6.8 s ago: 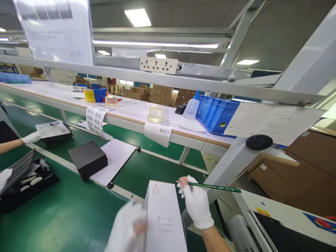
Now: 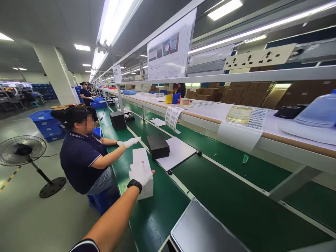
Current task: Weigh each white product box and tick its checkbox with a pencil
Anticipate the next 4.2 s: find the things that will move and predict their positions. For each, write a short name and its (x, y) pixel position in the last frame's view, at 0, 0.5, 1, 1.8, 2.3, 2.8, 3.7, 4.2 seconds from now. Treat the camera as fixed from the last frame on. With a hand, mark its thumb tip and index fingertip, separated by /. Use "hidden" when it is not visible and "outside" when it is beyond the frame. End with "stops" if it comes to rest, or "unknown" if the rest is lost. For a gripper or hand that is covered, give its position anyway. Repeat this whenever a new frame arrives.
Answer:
white product box: (143, 174) (156, 186) (175, 204) (215, 228) (215, 228) (226, 249) (234, 243) (237, 236)
green pencil: hidden hidden outside outside outside outside (302, 214) outside
left hand: (153, 169)/(143, 161) (156, 210)/(141, 188) (162, 226)/(154, 191) (152, 231)/(151, 229) (178, 201)/(178, 199) (188, 236)/(190, 216) outside/(207, 247) unknown

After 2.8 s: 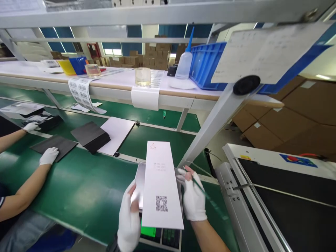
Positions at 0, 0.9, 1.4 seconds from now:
white product box: (161, 182) (161, 177) (161, 173)
green pencil: (202, 190) (184, 136) (200, 137)
left hand: (135, 201)/(134, 184) (147, 221)/(148, 196) unknown
right hand: (189, 170)/(182, 169) (167, 138)/(167, 145) (174, 132)/(173, 140)

